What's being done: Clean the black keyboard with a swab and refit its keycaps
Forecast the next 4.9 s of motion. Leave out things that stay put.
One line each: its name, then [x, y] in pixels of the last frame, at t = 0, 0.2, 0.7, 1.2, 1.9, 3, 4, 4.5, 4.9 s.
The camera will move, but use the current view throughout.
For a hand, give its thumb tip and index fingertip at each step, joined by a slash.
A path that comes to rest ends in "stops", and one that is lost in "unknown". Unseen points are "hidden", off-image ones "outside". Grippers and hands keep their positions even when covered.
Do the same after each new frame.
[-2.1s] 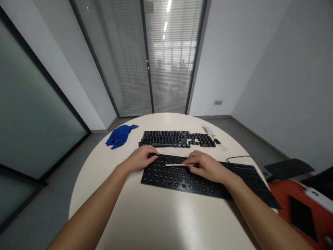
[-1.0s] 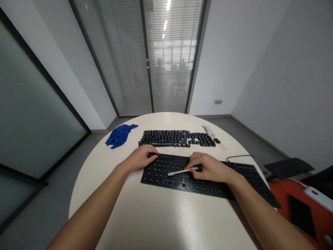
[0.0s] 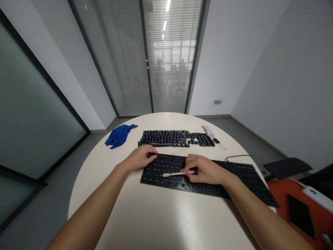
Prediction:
white cleaning swab: [176, 174] [176, 173] [176, 173] [179, 172] [182, 170] [180, 161] [177, 160] [177, 160] [177, 155]
left hand: [156, 156]/[159, 155] [156, 156]/[159, 155] [156, 156]/[159, 155] [156, 156]/[158, 155] [161, 161]/[169, 157] [160, 160]/[166, 155] stops
right hand: [190, 175]/[182, 176] [190, 176]/[182, 177] [190, 176]/[182, 177] [192, 174]/[184, 175] [192, 171]/[188, 172] [187, 164]/[184, 164] [183, 163]/[181, 163] [183, 163]/[180, 162] [184, 158]/[181, 158]

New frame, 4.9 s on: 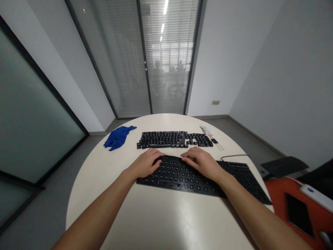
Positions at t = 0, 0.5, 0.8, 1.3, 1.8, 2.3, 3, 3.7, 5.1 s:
right hand: [183, 159]/[181, 159] [183, 160]/[179, 159] [185, 157]/[182, 157] [188, 158]/[186, 159] stops

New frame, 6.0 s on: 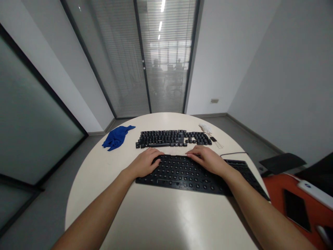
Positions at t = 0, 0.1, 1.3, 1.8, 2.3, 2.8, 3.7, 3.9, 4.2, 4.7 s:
right hand: [188, 155]/[185, 157] [189, 154]/[186, 156] [190, 155]/[189, 157] [191, 154]/[190, 158] [190, 156]/[188, 158] [190, 155]/[188, 157] [191, 158]/[188, 160] [191, 158]/[189, 159] [191, 158]/[189, 161] [191, 161]/[189, 163]

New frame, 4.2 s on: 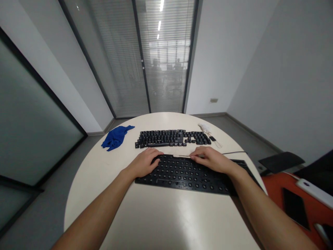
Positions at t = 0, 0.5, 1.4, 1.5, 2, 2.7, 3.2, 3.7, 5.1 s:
white cleaning swab: [185, 157] [185, 160] [181, 160] [180, 160] [179, 160] [181, 165] [182, 165] [182, 168] [181, 169]
right hand: [191, 158]/[190, 161] [191, 160]/[189, 163] [187, 161]/[185, 163] [186, 162]/[184, 163] [186, 162]/[183, 163] [188, 166]/[185, 168] [189, 167]/[187, 168] [191, 170]/[187, 171] [182, 170]/[175, 170]

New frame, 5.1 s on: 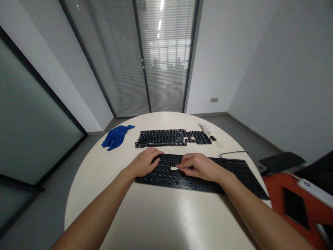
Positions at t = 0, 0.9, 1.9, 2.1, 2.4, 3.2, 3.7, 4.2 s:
black keyboard base without keycaps: [196, 176] [187, 171] [184, 170] stops
white cleaning swab: [181, 168] [181, 167] [176, 167] [172, 173] [166, 175] [174, 158] [177, 155] [177, 155]
left hand: [159, 159]/[164, 155] [150, 158]/[163, 154] [151, 154]/[158, 153] stops
right hand: [182, 170]/[175, 170] [182, 170]/[173, 168] [186, 169]/[181, 168] [182, 173]/[176, 172] [176, 176]/[171, 175] [182, 160]/[179, 159] [185, 155]/[182, 156] [185, 158]/[184, 159]

